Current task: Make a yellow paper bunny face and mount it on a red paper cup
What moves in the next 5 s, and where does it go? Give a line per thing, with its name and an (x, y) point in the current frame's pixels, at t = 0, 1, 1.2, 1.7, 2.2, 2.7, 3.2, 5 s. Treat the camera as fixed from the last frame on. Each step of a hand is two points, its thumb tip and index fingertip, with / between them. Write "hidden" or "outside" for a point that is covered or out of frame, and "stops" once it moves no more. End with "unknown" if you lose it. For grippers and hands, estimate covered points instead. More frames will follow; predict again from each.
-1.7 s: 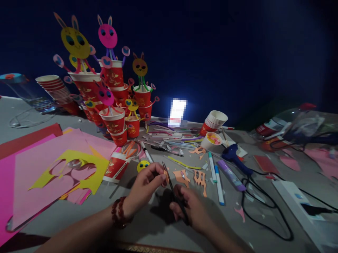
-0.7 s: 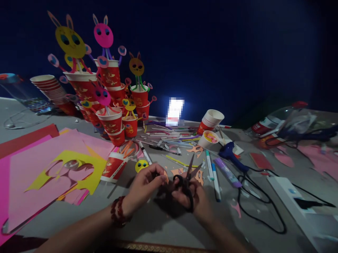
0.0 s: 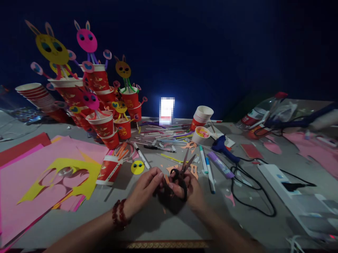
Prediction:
black-handled scissors: (181, 175) (199, 189) (184, 192) (184, 190) (183, 191) (186, 176) (177, 171) (180, 171)
small orange paper ear: (162, 183) (166, 182) (166, 180) (162, 178) (163, 176) (167, 184) (166, 179) (169, 183)
left hand: (164, 174)/(162, 183) (170, 182)/(164, 182) (170, 183)/(165, 177) (165, 180)/(162, 175) (167, 179)/(162, 174) (170, 184)/(166, 182) (167, 179)/(164, 179) (169, 183)/(168, 181)
right hand: (168, 184)/(173, 177) (193, 189)/(195, 185) (196, 199)/(191, 190) (193, 196)/(189, 190) (194, 198)/(189, 191) (176, 190)/(181, 180) (165, 182)/(173, 173) (167, 184)/(174, 173)

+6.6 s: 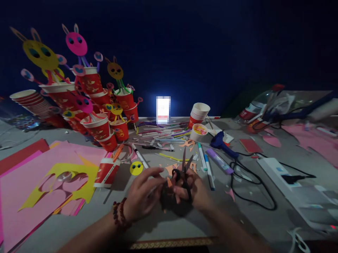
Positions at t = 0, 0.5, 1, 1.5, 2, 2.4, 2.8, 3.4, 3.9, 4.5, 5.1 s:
black-handled scissors: (183, 174) (179, 180) (177, 174) (166, 189) (165, 188) (165, 187) (165, 187) (165, 188) (166, 188) (170, 183) (197, 192)
small orange paper ear: (170, 182) (166, 182) (157, 173) (152, 171) (152, 169) (152, 170) (151, 169) (151, 169) (151, 169) (153, 169) (157, 177)
left hand: (159, 185)/(165, 181) (167, 183)/(165, 187) (158, 173)/(156, 177) (152, 169)/(152, 174) (152, 169)/(151, 173) (152, 169)/(152, 173) (151, 169)/(151, 173) (152, 169)/(151, 172) (152, 168)/(151, 172) (153, 168)/(151, 172) (158, 175)/(155, 179)
right hand: (169, 192)/(173, 177) (164, 191)/(176, 181) (166, 189)/(171, 182) (156, 202)/(168, 198) (156, 199)/(168, 197) (157, 200)/(169, 197) (156, 200)/(169, 198) (156, 201)/(171, 197) (156, 200)/(172, 196) (161, 190)/(174, 190) (186, 193)/(200, 196)

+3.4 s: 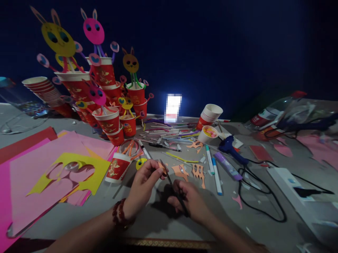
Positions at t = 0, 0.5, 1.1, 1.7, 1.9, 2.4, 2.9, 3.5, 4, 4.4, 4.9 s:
black-handled scissors: (174, 188) (175, 189) (180, 184) (206, 196) (203, 192) (194, 202) (195, 204) (196, 205) (198, 200) (199, 198) (194, 194)
small orange paper ear: (162, 168) (162, 168) (164, 169) (167, 176) (172, 185) (174, 192) (175, 195) (175, 195) (176, 194) (178, 197) (179, 199)
left hand: (163, 168)/(161, 171) (164, 167)/(162, 172) (164, 167)/(162, 171) (169, 175)/(165, 178) (175, 183)/(169, 184) (181, 194)/(171, 192) (180, 200)/(171, 197) (181, 199)/(170, 196) (182, 195)/(172, 195) (182, 198)/(174, 197) (179, 201)/(177, 202)
right hand: (164, 201)/(179, 198) (165, 200)/(180, 197) (170, 191)/(182, 191) (194, 196)/(208, 200) (193, 197)/(204, 201) (191, 220)/(206, 211) (193, 222)/(208, 213) (191, 222)/(206, 211) (202, 210)/(209, 202) (203, 209)/(210, 201) (185, 202)/(187, 199)

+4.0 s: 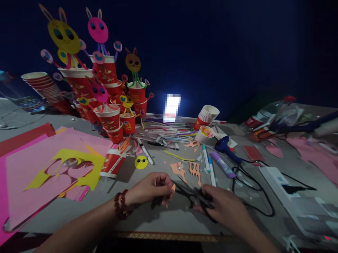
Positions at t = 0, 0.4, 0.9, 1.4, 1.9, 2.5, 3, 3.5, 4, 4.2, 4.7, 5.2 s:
black-handled scissors: (194, 196) (195, 194) (190, 188) stops
small orange paper ear: (173, 189) (175, 191) (176, 193) (177, 196) (174, 194) (161, 187) stops
white and blue marker: (212, 172) (212, 172) (212, 172) (212, 172) (212, 172) (212, 172) (212, 172) (212, 172) (212, 172) (213, 168) (196, 221) (184, 205)
blue marker cap: (210, 160) (210, 160) (210, 160) (210, 160) (210, 160) (210, 160) (210, 160) (210, 160) (210, 160) (210, 160) (171, 196) (160, 206)
left hand: (179, 189)/(170, 190) (179, 192)/(171, 192) (176, 195)/(175, 197) (172, 177)/(168, 192) (177, 187)/(170, 188) (159, 181)/(159, 185) (158, 180)/(154, 184) (156, 179)/(153, 182) (143, 166)/(142, 173) (145, 164)/(144, 166) (162, 206)/(164, 190) (163, 217)/(158, 208)
right hand: (197, 205)/(204, 198) (199, 204)/(205, 197) (182, 196)/(184, 194) (188, 207)/(180, 208) (186, 202)/(179, 200) (188, 181)/(185, 182) (185, 182)/(181, 183) (167, 201)/(162, 194) (216, 168)/(215, 167) (215, 175)/(214, 167) (192, 212)/(184, 206) (162, 204)/(163, 207)

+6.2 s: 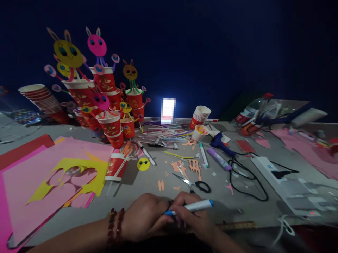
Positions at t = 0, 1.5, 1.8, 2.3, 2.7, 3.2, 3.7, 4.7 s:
white and blue marker: (192, 207) (178, 178) (175, 179) (174, 181) (173, 182) (175, 183) (175, 184) (174, 182)
blue marker cap: (168, 213) (148, 189) stops
left hand: (174, 222)/(169, 222) (150, 193)/(152, 192) (150, 195)/(154, 193) stops
right hand: (174, 205)/(174, 219) (165, 179)/(169, 182) (164, 180)/(167, 184) (163, 181)/(166, 185) (163, 182)/(166, 185) (163, 184)/(166, 188) (165, 187)/(168, 190) (164, 182)/(167, 185)

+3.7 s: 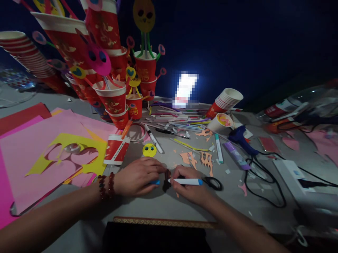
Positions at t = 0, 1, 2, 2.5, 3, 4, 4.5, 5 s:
white and blue marker: (187, 181) (187, 179) (186, 180) (186, 180) (187, 181) (191, 175) stops
right hand: (173, 180)/(176, 184) (173, 175)/(176, 179) (172, 176)/(176, 180) (173, 178)/(177, 182) (174, 180)/(178, 183) (177, 172)/(180, 176) stops

